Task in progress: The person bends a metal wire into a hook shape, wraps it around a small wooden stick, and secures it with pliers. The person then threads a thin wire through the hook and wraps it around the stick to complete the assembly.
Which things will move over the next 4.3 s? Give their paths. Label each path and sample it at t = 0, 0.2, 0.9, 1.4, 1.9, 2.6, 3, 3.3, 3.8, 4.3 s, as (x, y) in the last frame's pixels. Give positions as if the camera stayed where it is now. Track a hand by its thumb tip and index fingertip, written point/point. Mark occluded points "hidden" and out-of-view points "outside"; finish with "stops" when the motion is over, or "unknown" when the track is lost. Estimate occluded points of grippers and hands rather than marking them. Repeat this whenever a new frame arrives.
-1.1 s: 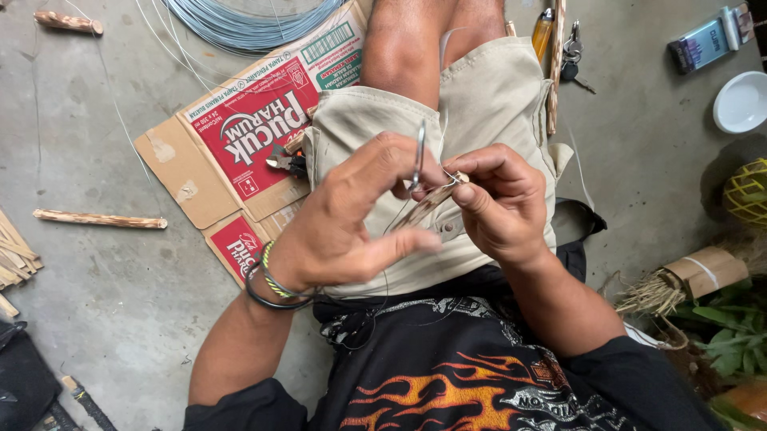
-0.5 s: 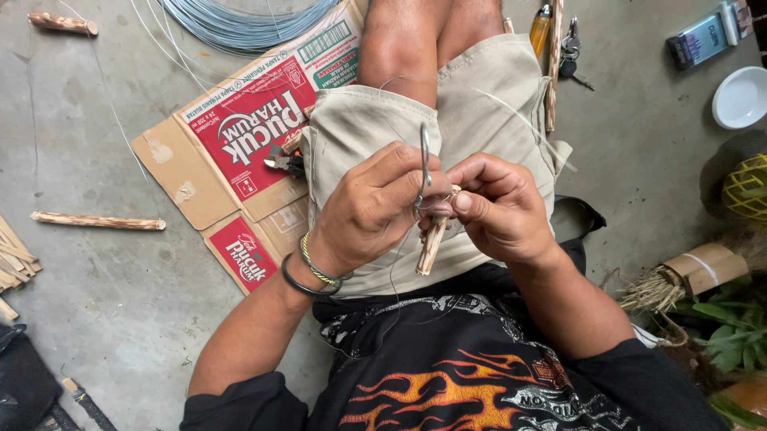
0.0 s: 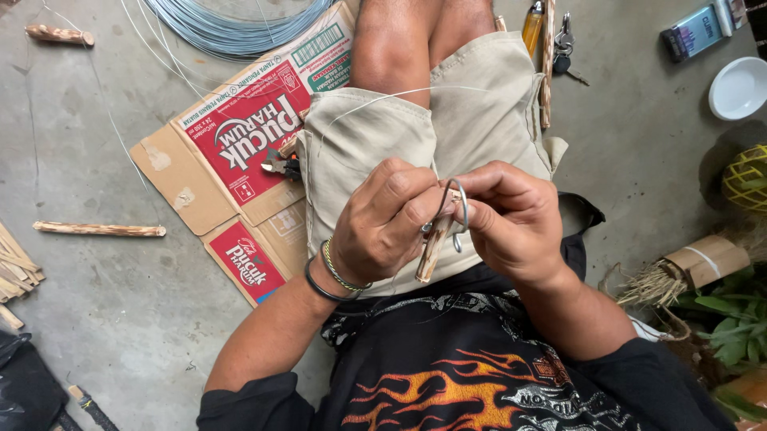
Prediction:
small wooden stick with attached wire hook: (441, 225) (446, 216) (449, 206) (453, 194) (452, 192) (512, 155) (530, 98) (512, 100) (282, 61) (254, 107)
left hand: (443, 212)/(444, 190) (452, 209)/(443, 196) (434, 198)/(429, 190) (439, 192)/(431, 179) (444, 192)/(442, 176) (479, 170)/(493, 154) (517, 116)/(524, 42) (512, 113)/(521, 61) (297, 65)/(280, 20) (268, 109)/(235, 78)
right hand: (463, 207)/(455, 189) (460, 210)/(457, 190) (455, 208)/(454, 189) (456, 203)/(457, 181) (458, 201)/(455, 179) (508, 161)/(507, 135) (546, 104)/(530, 67) (549, 85)/(521, 35) (450, 146)/(450, 108) (471, 229)/(453, 203)

